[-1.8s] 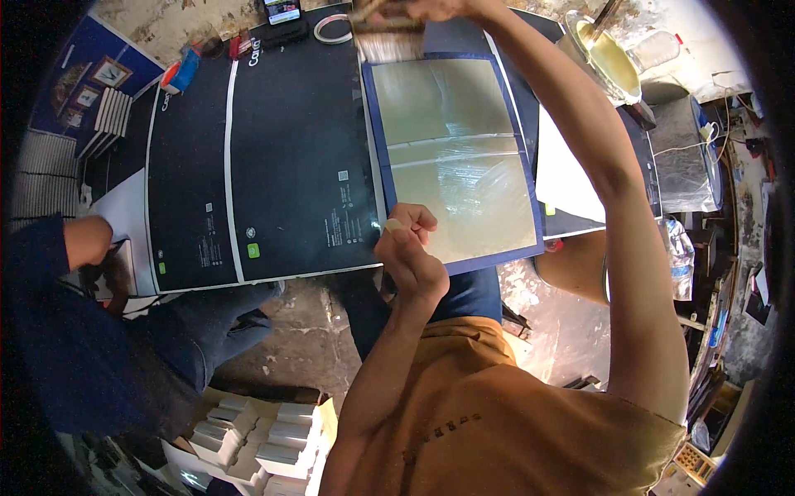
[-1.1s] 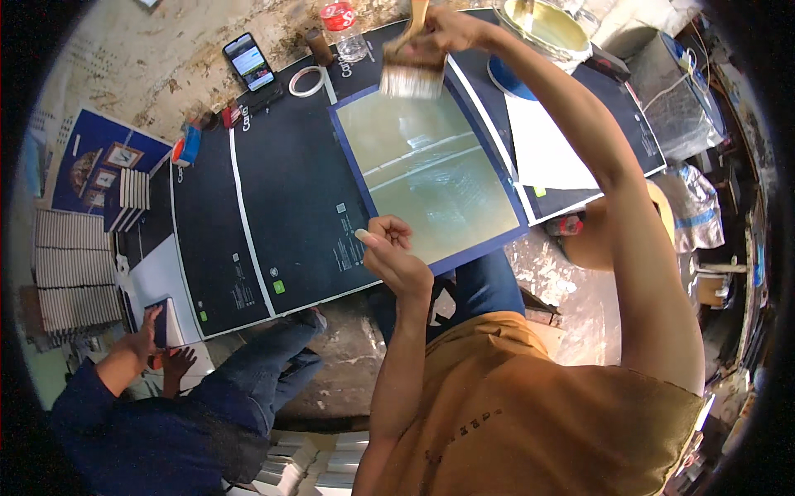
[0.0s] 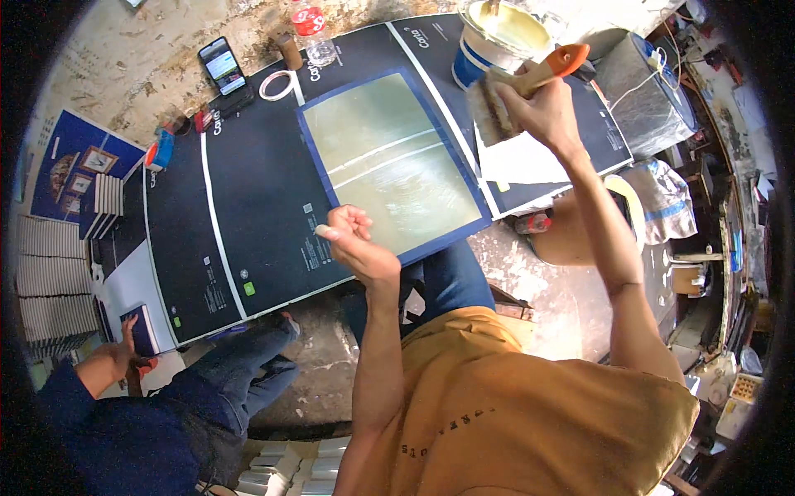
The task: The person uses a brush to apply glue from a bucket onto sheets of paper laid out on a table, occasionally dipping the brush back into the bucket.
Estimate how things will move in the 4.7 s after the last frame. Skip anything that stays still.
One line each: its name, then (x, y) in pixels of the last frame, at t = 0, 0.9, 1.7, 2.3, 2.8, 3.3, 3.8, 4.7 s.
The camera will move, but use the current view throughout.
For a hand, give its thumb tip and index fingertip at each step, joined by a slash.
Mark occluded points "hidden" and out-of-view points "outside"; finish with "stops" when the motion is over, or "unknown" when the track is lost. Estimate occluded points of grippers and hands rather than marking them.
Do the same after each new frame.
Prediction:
wide paintbrush with orange-tipped wooden handle: (512, 93) (493, 198) (463, 162) (409, 45) (283, 57) (326, 159) (312, 148) (357, 263)
left hand: (321, 226)/(365, 215) (314, 231)/(359, 218) (320, 228)/(366, 218) (332, 224)/(377, 220) (322, 234)/(371, 228) (337, 47)/(340, 92) (364, 53)/(349, 94) (357, 124)/(337, 100)
right hand: (500, 85)/(514, 86) (487, 197)/(501, 195) (451, 163)/(464, 160) (398, 50)/(397, 39) (288, 57)/(292, 49) (345, 168)/(320, 154) (326, 151)/(308, 138) (370, 265)/(342, 251)

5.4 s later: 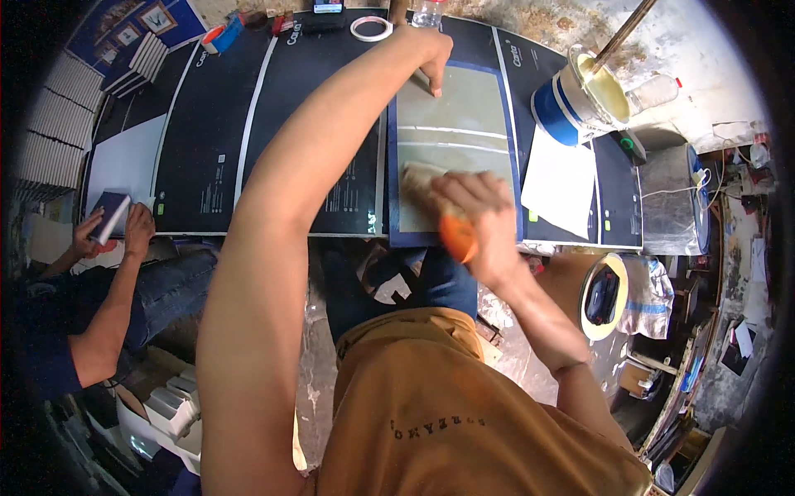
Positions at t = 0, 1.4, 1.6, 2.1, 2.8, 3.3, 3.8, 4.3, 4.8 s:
wide paintbrush with orange-tipped wooden handle: (440, 205) (469, 288) (471, 226) (499, 233) (461, 182) (515, 179) (539, 212) (596, 135) (440, 57)
left hand: (433, 95)/(430, 71) (437, 94)/(415, 65) (430, 94)/(421, 66) (429, 94)/(415, 65) (430, 96)/(416, 64) (421, 89)/(418, 65) (420, 86)/(414, 67) (446, 208)/(428, 197) (447, 247)/(426, 219)
right hand: (445, 220)/(436, 192) (466, 290)/(456, 272) (475, 244)/(466, 222) (507, 239)/(489, 227) (468, 185)/(458, 166) (517, 185)/(493, 159) (547, 227)/(526, 210) (586, 139)/(587, 125) (436, 55)/(436, 43)

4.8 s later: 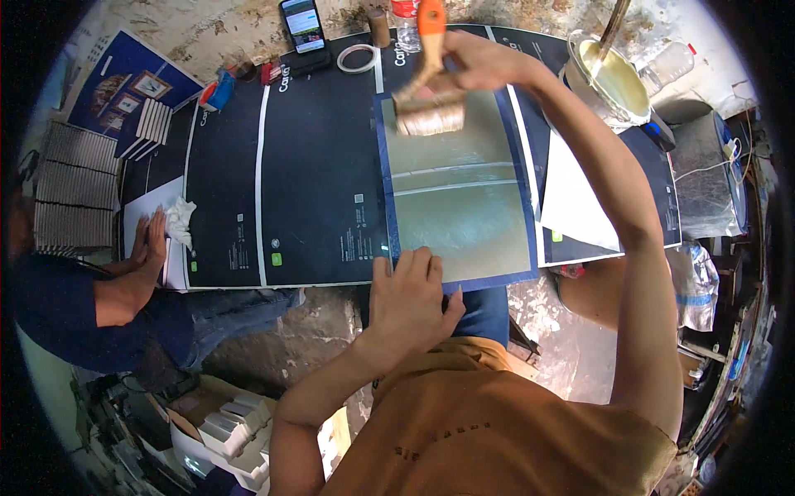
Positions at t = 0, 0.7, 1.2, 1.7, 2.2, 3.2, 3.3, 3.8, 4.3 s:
wide paintbrush with orange-tipped wooden handle: (430, 84) (433, 133) (440, 139) (507, 123) (553, 126) (489, 91) (489, 90) (499, 142) (578, 169)
left hand: (457, 295)/(436, 266) (440, 274)/(418, 234) (440, 271)/(416, 229) (444, 271)/(419, 229) (441, 271)/(416, 230) (390, 161)/(381, 168) (387, 164)/(380, 172) (379, 165)/(372, 171) (381, 169)/(377, 176)
right hand: (424, 85)/(425, 68) (433, 147)/(430, 126) (438, 158)/(439, 136) (496, 144)/(505, 116) (536, 131)/(542, 119) (483, 85)/(495, 89) (476, 86)/(489, 83) (485, 136)/(497, 149) (564, 160)/(572, 171)

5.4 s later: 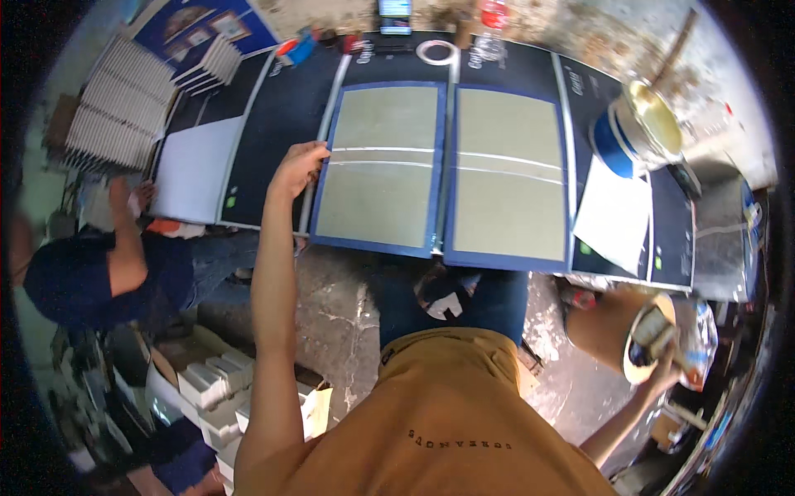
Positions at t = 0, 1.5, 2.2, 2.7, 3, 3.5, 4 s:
wide paintbrush with orange-tipped wooden handle: (661, 343) (669, 110) (679, 83) (581, 122) (596, 156) (561, 204) (578, 236)
blue-edged book cover board: (383, 159) (197, 168) stops
left hand: (331, 149)/(332, 151) (487, 205)/(491, 212) (438, 175)/(472, 186) (464, 187)/(483, 196) (459, 191)/(479, 199) (455, 190)/(476, 202) (464, 193)/(477, 206)
right hand: (672, 342)/(672, 342) (674, 88)/(677, 94) (668, 59)/(680, 62) (574, 110)/(582, 122) (599, 144)/(601, 142) (569, 192)/(570, 193) (573, 228)/(582, 233)

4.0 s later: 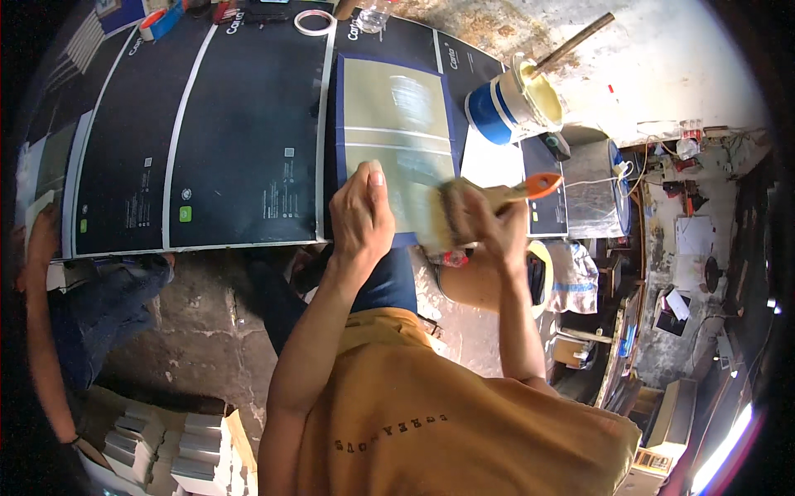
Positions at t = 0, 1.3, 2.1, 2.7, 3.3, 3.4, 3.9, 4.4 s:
wide paintbrush with orange-tipped wooden handle: (478, 205) (497, 83) (426, 37) (384, 11) (496, 65) (469, 74) (460, 129) (490, 189)
left hand: (374, 170)/(379, 184) (375, 174)/(380, 197) (379, 178)/(382, 198) (374, 177)/(372, 204) (374, 172)/(377, 201) (374, 170)/(375, 200) (378, 171)/(381, 188) (363, 170)/(373, 194)
right hand: (474, 198)/(480, 202) (496, 76)/(493, 73) (428, 37)/(417, 19) (386, 10)/outside (480, 61)/(480, 60) (474, 62)/(468, 56) (454, 117)/(457, 122) (485, 176)/(486, 184)

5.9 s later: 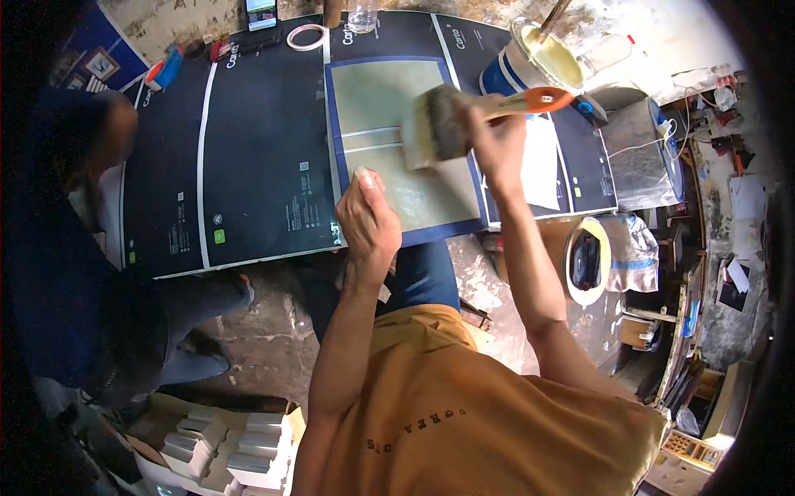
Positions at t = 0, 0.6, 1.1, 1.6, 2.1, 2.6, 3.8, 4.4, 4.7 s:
wide paintbrush with orange-tipped wooden handle: (470, 118) (495, 200) (485, 65) (336, 37) (361, 140) (350, 148) (382, 300) (401, 309) (373, 276)
left hand: (366, 172)/(376, 186) (356, 176)/(376, 193) (375, 175)/(385, 190) (381, 185)/(389, 198) (393, 18)/(377, 70) (425, 30)/(399, 54) (377, 93)/(377, 67) stops
right hand: (473, 102)/(474, 110) (492, 190)/(497, 195) (494, 62)/(489, 58) (326, 41)/(339, 28) (361, 147)/(336, 128) (364, 162)/(345, 140) (395, 300)/(366, 278) (412, 315)/(392, 299) (389, 276)/(363, 262)

